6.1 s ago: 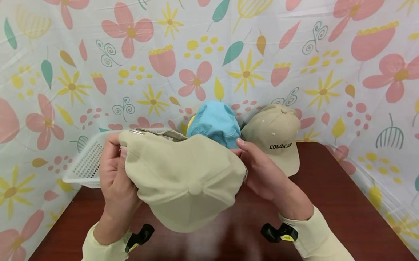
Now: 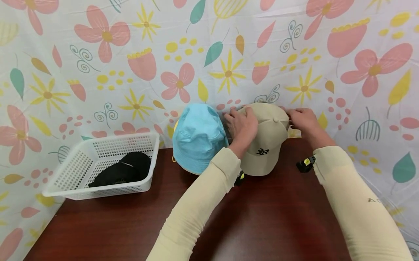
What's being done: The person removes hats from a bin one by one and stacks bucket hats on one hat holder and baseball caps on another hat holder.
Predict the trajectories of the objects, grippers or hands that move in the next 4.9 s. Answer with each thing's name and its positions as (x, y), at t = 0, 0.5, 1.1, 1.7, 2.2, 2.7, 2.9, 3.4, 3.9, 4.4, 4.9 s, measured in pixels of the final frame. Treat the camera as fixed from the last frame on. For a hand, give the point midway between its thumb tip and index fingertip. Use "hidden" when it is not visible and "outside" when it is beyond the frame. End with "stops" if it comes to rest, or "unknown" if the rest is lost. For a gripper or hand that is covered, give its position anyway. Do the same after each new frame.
left hand: (246, 108) (262, 103) (268, 107) (251, 141) (222, 158) (187, 153) (175, 150) (148, 144) (134, 145) (131, 156) (133, 168)
right hand: (292, 109) (295, 103) (288, 102) (266, 129) (242, 150) (221, 162) (215, 162) (198, 166) (175, 170) (163, 173) (152, 172)

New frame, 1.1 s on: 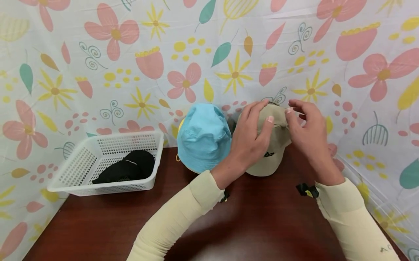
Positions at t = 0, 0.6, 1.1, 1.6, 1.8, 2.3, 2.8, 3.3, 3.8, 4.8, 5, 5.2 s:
left hand: (277, 108) (259, 142) (229, 158) (193, 152) (181, 149) (153, 143) (140, 143) (136, 154) (138, 166) (133, 167) (129, 162) (126, 156)
right hand: (296, 104) (274, 130) (250, 151) (228, 162) (222, 163) (205, 165) (181, 170) (168, 172) (157, 171) (154, 177) stops

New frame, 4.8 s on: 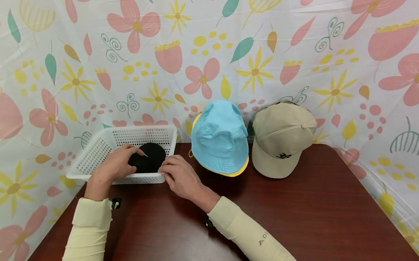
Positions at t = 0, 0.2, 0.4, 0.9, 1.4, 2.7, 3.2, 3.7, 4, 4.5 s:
black Colorado baseball cap: (144, 159) (144, 158) (143, 155) (134, 152) (130, 146) (150, 154) (164, 164) (168, 170) (173, 172) (184, 173)
left hand: (147, 161) (143, 155) (141, 149) (124, 134) (108, 124) (131, 138) (153, 133) (162, 135) (165, 136) (171, 141)

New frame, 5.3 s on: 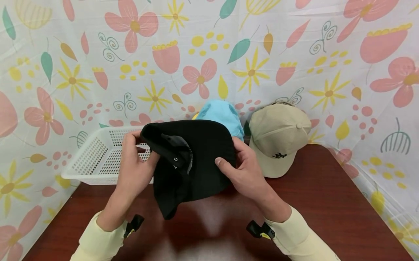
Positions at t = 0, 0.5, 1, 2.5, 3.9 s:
black Colorado baseball cap: (189, 161) (195, 149) (201, 141) (220, 144) (171, 164)
left hand: (162, 140) (186, 171) (166, 159) (174, 193) (136, 133)
right hand: (223, 151) (230, 148) (246, 137) (269, 139) (193, 216)

